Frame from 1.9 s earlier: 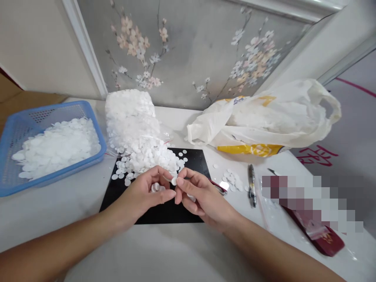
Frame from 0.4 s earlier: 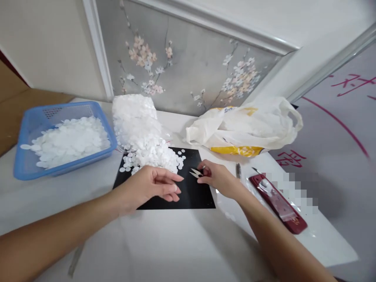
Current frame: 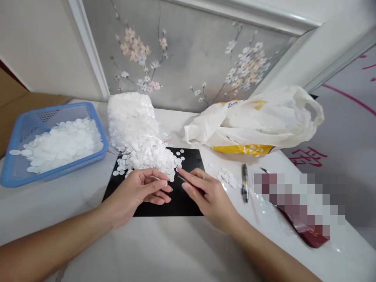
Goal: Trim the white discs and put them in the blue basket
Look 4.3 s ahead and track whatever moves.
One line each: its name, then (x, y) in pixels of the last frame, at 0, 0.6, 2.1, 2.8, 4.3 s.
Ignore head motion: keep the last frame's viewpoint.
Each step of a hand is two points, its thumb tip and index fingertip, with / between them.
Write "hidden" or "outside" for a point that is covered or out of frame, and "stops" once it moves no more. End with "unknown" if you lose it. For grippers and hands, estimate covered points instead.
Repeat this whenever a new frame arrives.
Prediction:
red-handled thread snips: (186, 180) (176, 187) (174, 192) (175, 192) (177, 188)
small white disc: (165, 183) (166, 186) (167, 190) (168, 192) (166, 185)
left hand: (170, 180)/(169, 181) (169, 181)/(168, 184) (172, 190)/(171, 190) (173, 191)/(172, 194) (170, 185)/(171, 183)
right hand: (187, 181)/(177, 166) (182, 191)/(170, 176) (181, 196)/(170, 183) (181, 196)/(170, 185) (184, 191)/(173, 173)

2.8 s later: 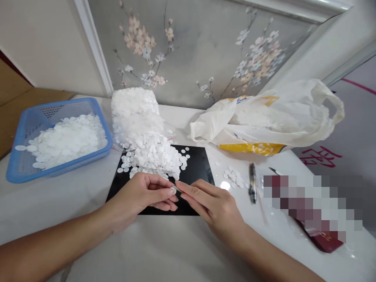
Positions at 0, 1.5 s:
left hand: (178, 190)/(177, 193) (176, 184)/(176, 182)
right hand: (187, 195)/(175, 183) (190, 191)/(178, 172)

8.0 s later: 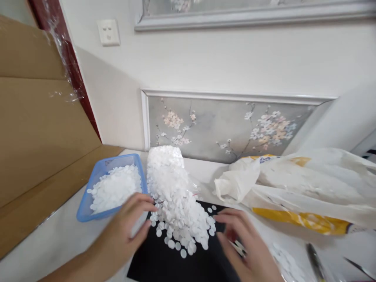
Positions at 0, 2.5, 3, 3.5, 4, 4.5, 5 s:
handful of white discs: hidden hidden (193, 242) (190, 241) (185, 231) (189, 242) (189, 241)

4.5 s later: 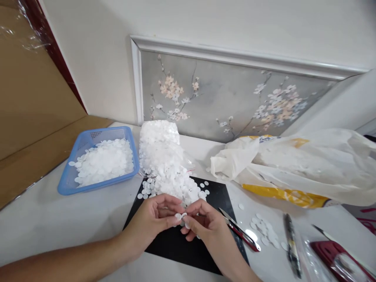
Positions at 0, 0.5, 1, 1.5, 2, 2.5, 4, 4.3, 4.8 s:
handful of white discs: (179, 217) (178, 216) (176, 215) hidden hidden hidden hidden (178, 236) hidden
left hand: (183, 220)/(181, 205) (182, 215)/(180, 197) (180, 206)/(179, 197) (181, 212)/(179, 200) (176, 205)/(178, 208) (189, 225)/(196, 227) (200, 226)/(192, 238) (198, 214)/(192, 222) (203, 212)/(198, 225)
right hand: (183, 213)/(188, 216) (188, 221)/(189, 216) (189, 208)/(195, 219) (178, 224)/(178, 230) (222, 199)/(228, 206) (205, 231)/(202, 230) (174, 241)/(171, 244) (201, 246)/(182, 236) (227, 225)/(225, 230)

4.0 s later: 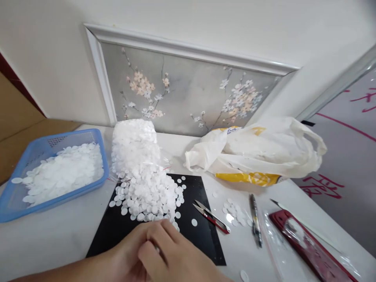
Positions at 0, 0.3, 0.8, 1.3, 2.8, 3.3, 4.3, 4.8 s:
red-handled thread snips: (212, 217) (212, 217) (212, 217) (209, 213) (182, 234) (181, 234) (204, 216) (201, 214)
handful of white discs: hidden (148, 246) hidden hidden (153, 232) stops
left hand: (171, 229)/(164, 244) (169, 218)/(164, 226) (175, 214)/(171, 228) (175, 217)/(169, 232) (182, 226)/(176, 233) (180, 228)/(178, 236) (180, 226)/(180, 234) (153, 194)/(141, 220)
right hand: (143, 253)/(141, 256) (169, 252)/(150, 246) (201, 221)/(198, 227) (199, 213)/(198, 215) (191, 236)/(176, 221) (191, 240)/(176, 223) (202, 215)/(193, 203) (200, 209)/(203, 216)

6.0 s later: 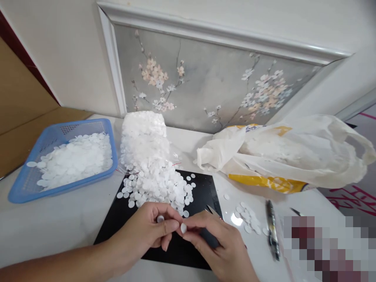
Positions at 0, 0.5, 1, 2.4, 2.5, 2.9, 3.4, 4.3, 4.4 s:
handful of white discs: (160, 219) (161, 223) (160, 221) (163, 226) (162, 225) (161, 224) (163, 229) (167, 240) (168, 241)
left hand: (185, 219)/(182, 227) (180, 230)/(180, 229) (180, 226)/(182, 226) (188, 237)/(182, 226) (187, 235)/(183, 226) (184, 232)/(182, 226) (184, 218)/(187, 224) (193, 243)/(182, 247) (193, 252)/(180, 248)
right hand: (187, 230)/(184, 230) (185, 231)/(184, 236) (191, 218)/(196, 228) (182, 232)/(186, 244) (184, 233)/(185, 241) outside (188, 226)/(195, 245) (218, 231)/(221, 254) (223, 212)/(225, 217)

